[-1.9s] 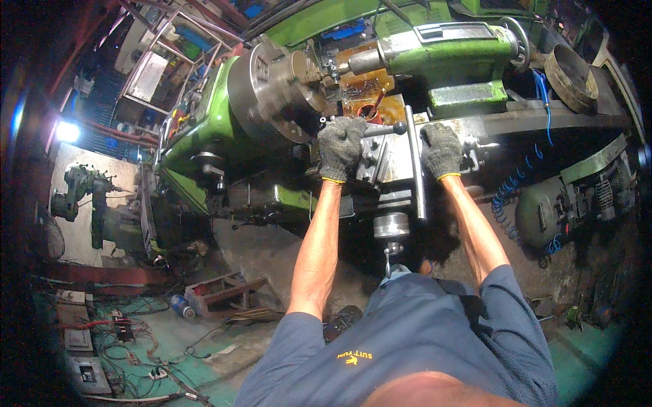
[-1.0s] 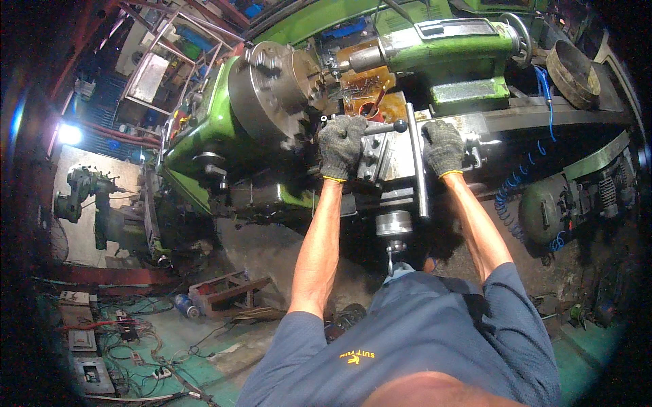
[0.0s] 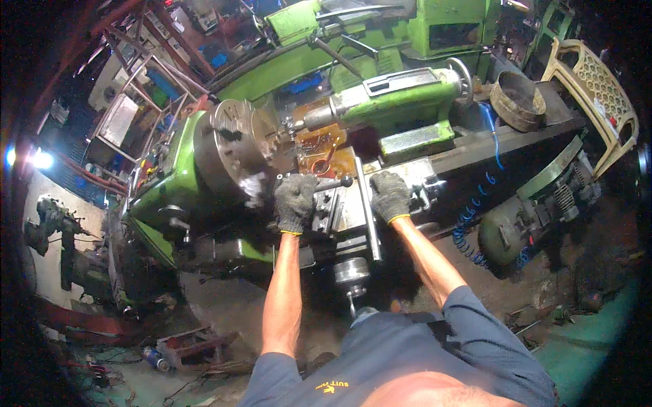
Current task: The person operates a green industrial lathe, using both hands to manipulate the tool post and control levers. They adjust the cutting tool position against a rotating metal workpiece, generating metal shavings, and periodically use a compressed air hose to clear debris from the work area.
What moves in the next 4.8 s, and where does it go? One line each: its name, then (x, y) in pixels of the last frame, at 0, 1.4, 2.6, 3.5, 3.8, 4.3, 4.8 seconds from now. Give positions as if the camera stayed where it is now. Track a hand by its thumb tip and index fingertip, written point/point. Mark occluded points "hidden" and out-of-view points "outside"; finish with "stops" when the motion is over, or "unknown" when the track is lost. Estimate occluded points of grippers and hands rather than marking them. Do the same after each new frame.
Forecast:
left hand: (312, 180)/(312, 182) (315, 177)/(313, 185) (316, 176)/(312, 186) (318, 177)/(314, 185) (317, 176)/(314, 183) (319, 175)/(314, 185) (326, 175)/(320, 185)
right hand: (376, 187)/(375, 184) (376, 187)/(377, 183) (377, 187)/(377, 183) (378, 185)/(378, 183) (378, 185)/(378, 183) (379, 185)/(378, 182) (382, 185)/(385, 175)

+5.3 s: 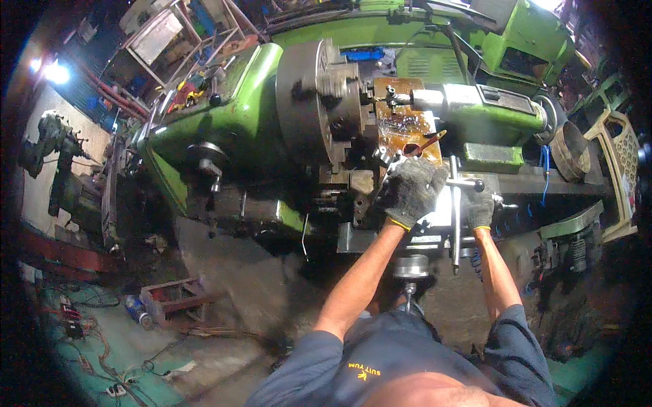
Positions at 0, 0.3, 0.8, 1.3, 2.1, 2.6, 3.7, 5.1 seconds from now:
left hand: (445, 171)/(432, 177) (443, 178)/(430, 181) (441, 178)/(430, 180) (441, 179)/(430, 181) (440, 182)/(428, 183) (440, 179)/(429, 182) (439, 179)/(432, 180) (481, 212)/(483, 202)
right hand: (465, 192)/(469, 188) (466, 191)/(469, 184) (465, 191)/(468, 183) (466, 192)/(468, 182) (467, 191)/(468, 184) (465, 190)/(467, 185) (487, 182)/(491, 173) (556, 118)/(559, 117)

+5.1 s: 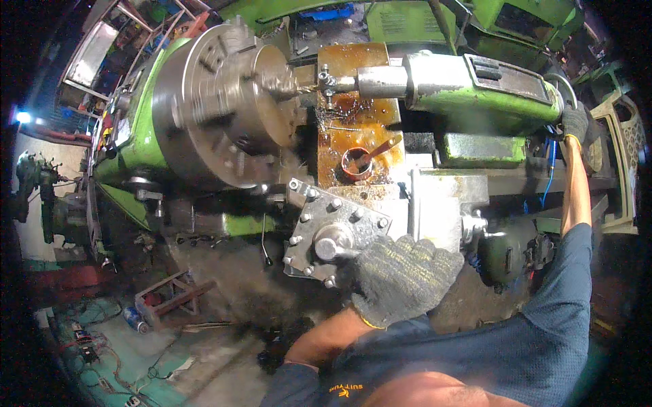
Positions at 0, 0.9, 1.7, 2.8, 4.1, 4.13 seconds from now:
green tailstock with handwheel: (484, 97) (489, 99) (488, 97) (490, 97) (502, 101) (487, 98)
left hand: (440, 273)/(446, 258) (440, 282)/(446, 271) (440, 283)/(447, 271) (440, 286)/(446, 274) (427, 255)/(417, 263) (426, 254)/(416, 263)

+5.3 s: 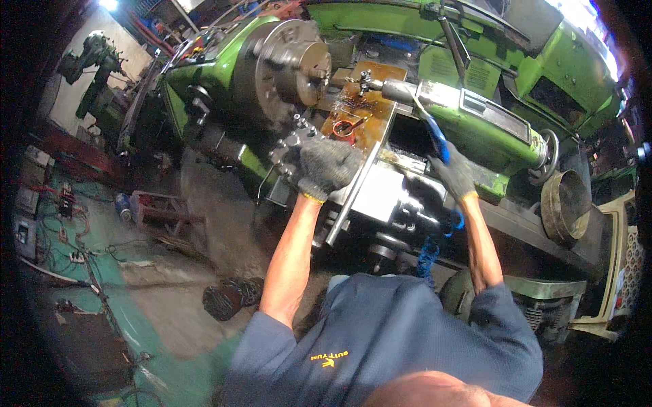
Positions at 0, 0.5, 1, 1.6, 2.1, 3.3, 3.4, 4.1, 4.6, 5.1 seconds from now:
blue air blow gun: (435, 135) (391, 106) (388, 101) (373, 92) (366, 87) (395, 104) (427, 126) (542, 209) (530, 201) (520, 196)
left hand: (359, 152)/(345, 162) (366, 147)/(352, 156) (368, 147)/(354, 156) (362, 148)/(349, 159) (364, 150)/(353, 157) (362, 148)/(354, 156) (362, 151)/(351, 160) (350, 159)/(345, 165) (356, 176)/(349, 168) (261, 199)/(251, 199)
right hand: (431, 157)/(441, 146) (392, 125)/(399, 111) (391, 122)/(393, 104) (372, 112)/(379, 100) (363, 104)/(370, 104) (394, 121)/(400, 113) (422, 146)/(433, 140) (527, 209)/(536, 210) (525, 203)/(542, 203) (490, 245)/(505, 244)

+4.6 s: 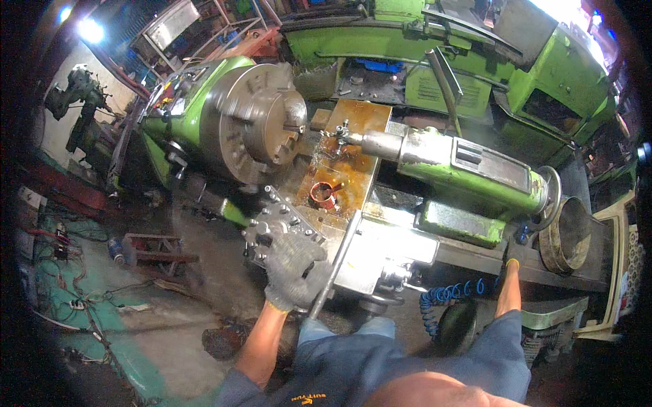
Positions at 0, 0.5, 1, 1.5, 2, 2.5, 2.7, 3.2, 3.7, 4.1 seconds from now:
round metal lathe chuck: (256, 121) (256, 121) (256, 121) (256, 121) (256, 121) (265, 121) (271, 121) (261, 119) (247, 124) (202, 128)
gear lever with black ball knob: hidden hidden hidden (189, 96) (189, 96) (175, 100) (164, 111) stops
left hand: (328, 266)/(320, 257) (245, 256)/(236, 255) (260, 249)/(260, 253) (249, 245)/(248, 247) (227, 210)/(224, 204) (175, 122)/(177, 117) (160, 136)/(161, 125) (202, 193)/(203, 187) (221, 184)/(224, 174) (214, 195)/(216, 192)
right hand: (519, 231)/(536, 228) (482, 287)/(499, 282) (348, 391)/(361, 389) (331, 370)/(340, 368) (377, 356)/(389, 354) (212, 175)/(216, 153) (228, 154)/(223, 132) (239, 132)/(243, 116) (232, 83)/(249, 74) (239, 163)/(250, 140)

